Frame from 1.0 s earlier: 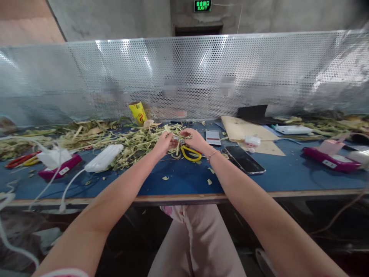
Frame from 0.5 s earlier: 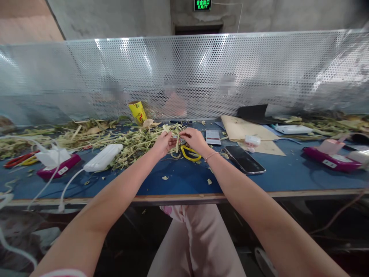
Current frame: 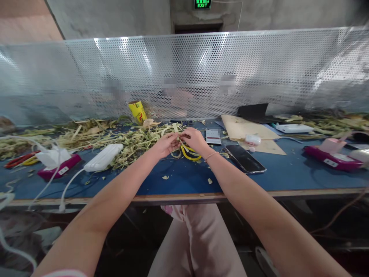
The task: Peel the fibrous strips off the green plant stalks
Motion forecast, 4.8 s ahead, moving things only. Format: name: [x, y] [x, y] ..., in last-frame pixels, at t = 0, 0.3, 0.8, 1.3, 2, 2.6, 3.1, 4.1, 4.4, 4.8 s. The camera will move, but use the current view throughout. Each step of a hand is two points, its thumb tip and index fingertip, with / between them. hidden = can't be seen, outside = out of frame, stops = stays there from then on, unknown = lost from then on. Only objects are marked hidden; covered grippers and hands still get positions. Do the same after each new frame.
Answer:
right hand: [182, 137]/[179, 138] [183, 137]/[176, 128] [183, 131]/[180, 131] [182, 133]/[179, 134] [179, 141]/[174, 132] [181, 134]/[182, 137] [183, 134]/[184, 142] [184, 129]/[185, 135] unknown

